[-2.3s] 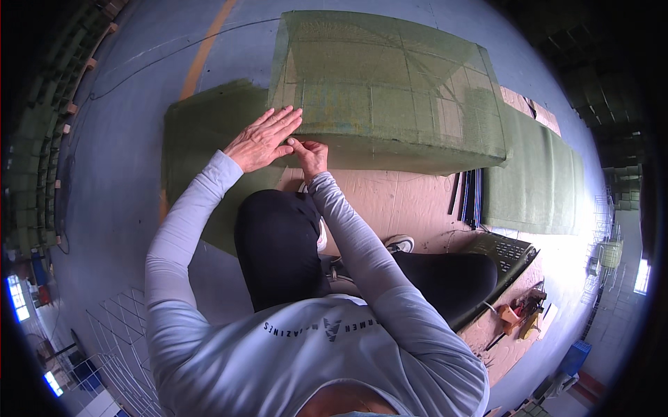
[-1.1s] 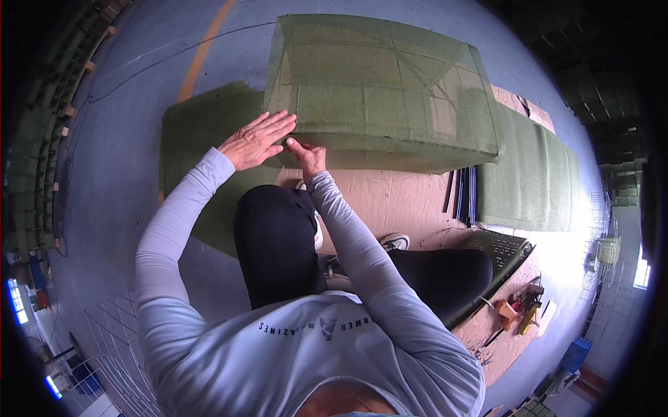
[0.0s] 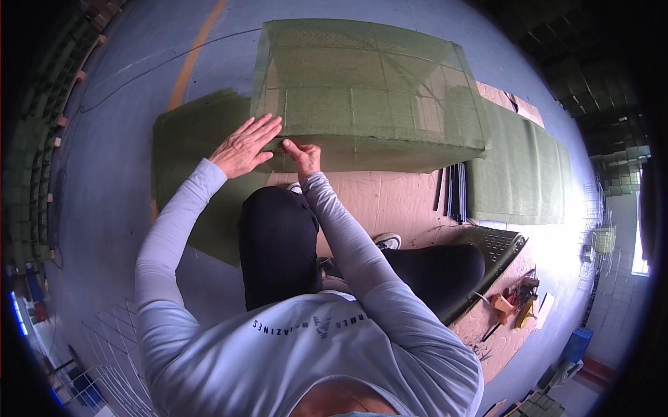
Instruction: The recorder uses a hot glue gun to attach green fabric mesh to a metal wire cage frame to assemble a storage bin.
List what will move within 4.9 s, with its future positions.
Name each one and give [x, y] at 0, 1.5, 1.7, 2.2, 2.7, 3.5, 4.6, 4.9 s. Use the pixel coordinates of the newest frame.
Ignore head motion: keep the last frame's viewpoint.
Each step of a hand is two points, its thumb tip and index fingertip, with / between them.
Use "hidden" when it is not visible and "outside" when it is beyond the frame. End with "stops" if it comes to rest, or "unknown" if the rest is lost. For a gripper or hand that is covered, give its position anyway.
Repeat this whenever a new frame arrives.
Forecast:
left hand: [269, 156]/[280, 125] [362, 150]/[364, 148] [361, 150]/[365, 150] [360, 149]/[363, 146] [352, 154]/[352, 157] [340, 146]/[343, 150] [328, 146]/[329, 143] [316, 140]/[316, 140]
right hand: [285, 140]/[283, 149] [372, 128]/[390, 101] [370, 130]/[388, 102] [369, 117]/[380, 97] [368, 114]/[379, 95] [352, 111]/[365, 92] [330, 116]/[342, 91] [332, 114]/[344, 91]

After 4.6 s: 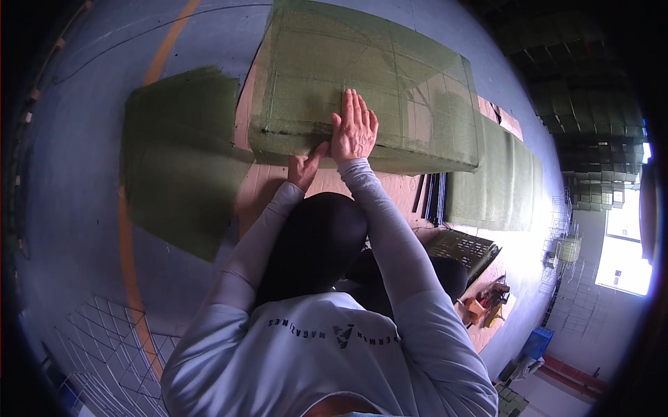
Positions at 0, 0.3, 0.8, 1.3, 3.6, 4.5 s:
green mesh-covered wire cage: [363, 92] [366, 93] [359, 91] [361, 91] [361, 93] [379, 100]
left hand: [324, 145]/[324, 141] [313, 139]/[311, 138] [311, 143]/[312, 142] [297, 139]/[298, 144] [268, 136]/[267, 146] [307, 150]/[299, 91]
right hand: [331, 114]/[349, 90] [334, 113]/[351, 90] [310, 110]/[327, 82] [304, 107]/[319, 80] [276, 108]/[289, 75] [295, 115]/[311, 84]

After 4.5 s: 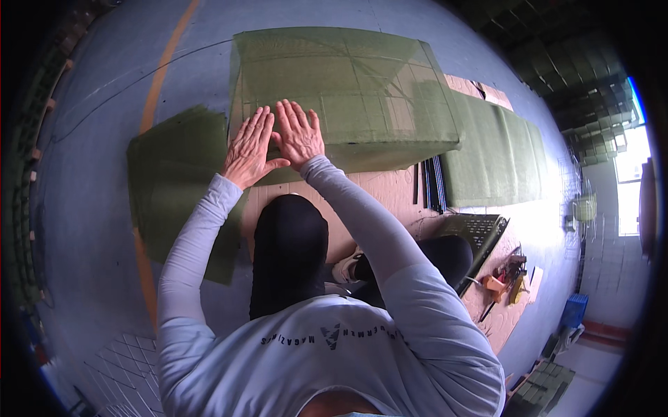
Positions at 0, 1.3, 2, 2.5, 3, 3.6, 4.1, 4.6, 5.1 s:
left hand: [287, 162]/[268, 113] [301, 155]/[294, 110] [293, 160]/[288, 117] [277, 154]/[275, 119] [324, 151]/[324, 116] [324, 152]/[323, 113] [337, 146]/[336, 112] [306, 155]/[303, 114] [287, 157]/[291, 118]
right hand: [272, 134]/[280, 104] [325, 144]/[339, 104] [334, 151]/[350, 113] [342, 146]/[365, 114] [321, 144]/[336, 111] [362, 143]/[383, 107] [346, 146]/[362, 107] [340, 146]/[353, 108] [336, 150]/[345, 112]

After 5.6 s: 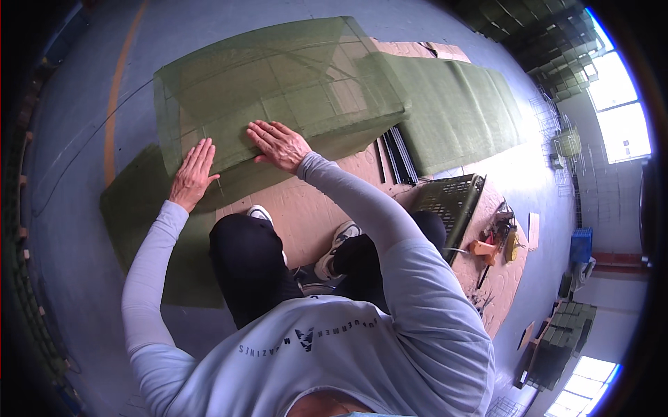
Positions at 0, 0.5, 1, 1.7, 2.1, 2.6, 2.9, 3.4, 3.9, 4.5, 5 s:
left hand: [215, 178]/[212, 146] [211, 179]/[209, 146] [212, 180]/[208, 146] [207, 182]/[206, 149] [196, 188]/[194, 158] [195, 191]/[189, 160] [223, 177]/[213, 140] [213, 178]/[207, 147] [176, 183]/[165, 168] [190, 203]/[194, 207] [203, 204]/[200, 206]
right hand: [257, 163]/[250, 129] [289, 149]/[284, 119] [339, 131]/[341, 101] unknown

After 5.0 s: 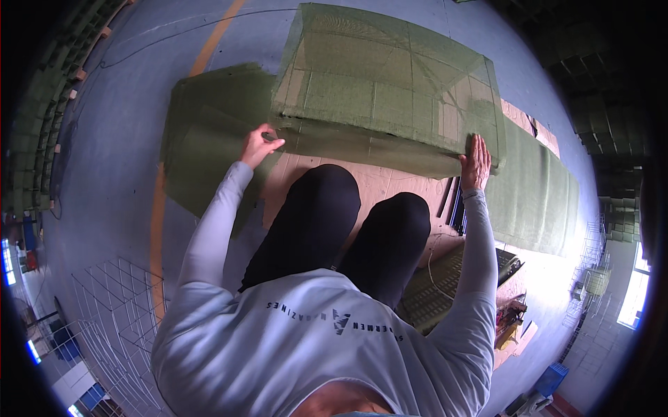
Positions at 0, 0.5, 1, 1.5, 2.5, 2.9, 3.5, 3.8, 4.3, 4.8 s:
green mesh-covered wire cage: [388, 96] [391, 93] [395, 98] [399, 98] [400, 96] [391, 91] [374, 93] [378, 89] [388, 81] [395, 91]
left hand: [281, 139]/[277, 139] [283, 118]/[275, 96] [335, 127]/[340, 92] [302, 119]/[302, 84] [266, 113]/[270, 113] [275, 117]/[279, 118] [300, 113]/[304, 120] [303, 117]/[309, 117] [303, 111]/[302, 126] [278, 101]/[279, 110]

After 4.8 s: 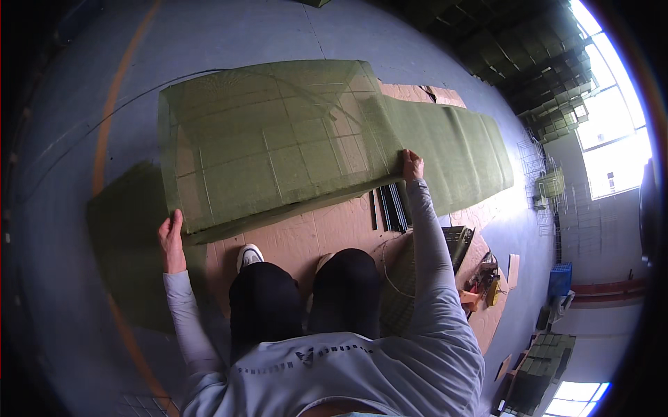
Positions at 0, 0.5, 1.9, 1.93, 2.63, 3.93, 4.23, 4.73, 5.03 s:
green mesh-covered wire cage: [280, 146] [311, 121] [321, 133] [321, 133] [336, 127] [310, 120] [291, 95] [306, 113] [278, 122]
left hand: [176, 212]/[182, 219] [211, 57]/[212, 65] [172, 95]/[176, 100] [167, 111]/[172, 113] [190, 183]/[181, 179] [248, 226]/[267, 219] [260, 205]/[282, 199] [282, 213]/[300, 217] [224, 218]/[235, 220]
right hand: [404, 149]/[403, 150] [411, 154]/[404, 154] [437, 123]/[430, 126] [439, 117]/[432, 121] [450, 54]/[441, 59] [403, 23]/[399, 33] [390, 34]/[383, 36] [372, 133]/[366, 128] [346, 213]/[339, 197]

